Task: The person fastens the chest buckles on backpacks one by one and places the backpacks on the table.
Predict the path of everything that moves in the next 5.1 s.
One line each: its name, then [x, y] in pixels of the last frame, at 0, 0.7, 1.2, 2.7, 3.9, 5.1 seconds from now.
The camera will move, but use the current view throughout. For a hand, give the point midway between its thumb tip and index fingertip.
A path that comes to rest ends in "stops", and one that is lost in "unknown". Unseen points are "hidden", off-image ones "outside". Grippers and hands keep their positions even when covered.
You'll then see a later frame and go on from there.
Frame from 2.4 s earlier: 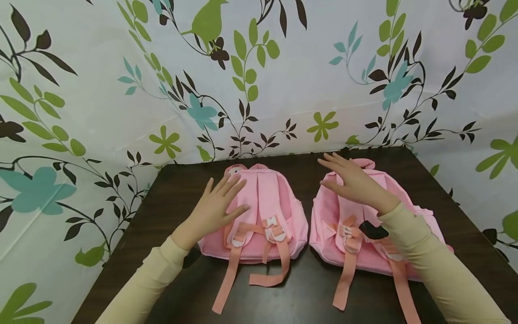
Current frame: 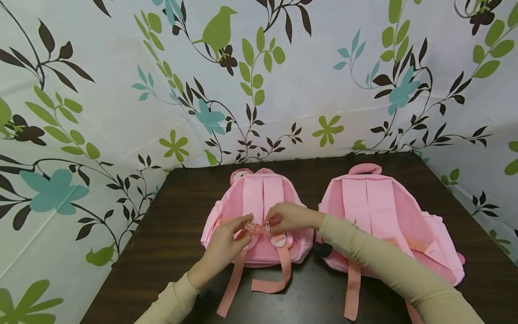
left hand: [250, 229] [247, 215] [241, 198] [256, 199] [257, 199] [257, 219]
right hand: [266, 233] [264, 225] [271, 201] [267, 202] [268, 204] [266, 220]

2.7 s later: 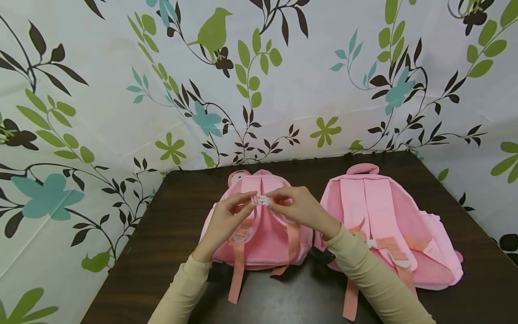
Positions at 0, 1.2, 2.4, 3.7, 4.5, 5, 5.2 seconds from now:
left hand: [254, 201] [255, 201] [255, 221] [301, 207] [348, 232] [350, 242] [350, 244]
right hand: [265, 204] [266, 206] [264, 222] [361, 188] [396, 219] [381, 242] [379, 245]

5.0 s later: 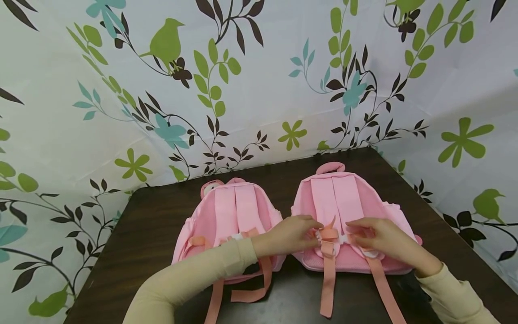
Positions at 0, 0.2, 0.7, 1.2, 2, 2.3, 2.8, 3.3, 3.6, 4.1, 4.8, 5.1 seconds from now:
left hand: [323, 240] [323, 242] [322, 242] [319, 234] [332, 214] [336, 213] [340, 217] [343, 222] [342, 223] [343, 225] [341, 224] [338, 222]
right hand: [351, 236] [349, 239] [348, 244] [347, 242] [363, 213] [363, 206] [357, 214] [351, 220] [352, 221] [351, 222] stops

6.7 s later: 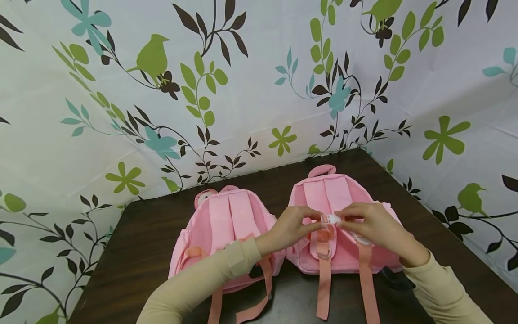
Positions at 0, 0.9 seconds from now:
left hand: [327, 226] [323, 237]

